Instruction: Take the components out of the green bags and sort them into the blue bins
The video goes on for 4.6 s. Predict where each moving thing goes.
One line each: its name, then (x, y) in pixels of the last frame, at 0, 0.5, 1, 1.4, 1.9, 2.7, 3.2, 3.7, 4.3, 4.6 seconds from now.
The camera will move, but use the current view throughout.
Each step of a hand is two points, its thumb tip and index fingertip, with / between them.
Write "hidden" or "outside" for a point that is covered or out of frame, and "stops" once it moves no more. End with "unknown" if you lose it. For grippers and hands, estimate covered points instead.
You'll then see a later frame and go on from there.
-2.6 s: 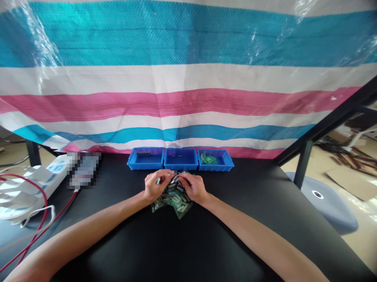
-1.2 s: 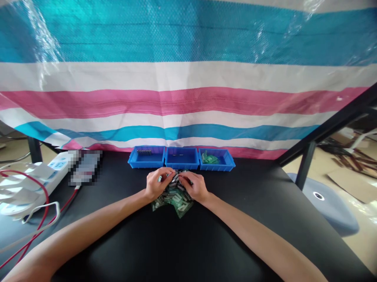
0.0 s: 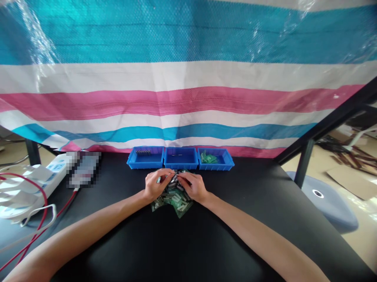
thin metal pin strip: hidden hidden hidden hidden hidden hidden (177, 172) (177, 172) (185, 158) hidden
left hand: (172, 176)/(170, 175) (171, 176)/(169, 177) (172, 176)/(169, 176) (171, 176)/(170, 175) (168, 175)/(170, 174) (165, 177)/(171, 179) (169, 174)/(173, 172) (174, 174)/(176, 173) (170, 172)/(174, 168) (169, 171)/(173, 170)
right hand: (179, 179)/(176, 178) (179, 179)/(176, 178) (179, 179)/(176, 178) (179, 178)/(176, 177) (180, 178)/(176, 176) (182, 176)/(180, 177) (183, 177)/(177, 173) (183, 176)/(177, 172) (187, 165)/(183, 169) (183, 165)/(180, 163)

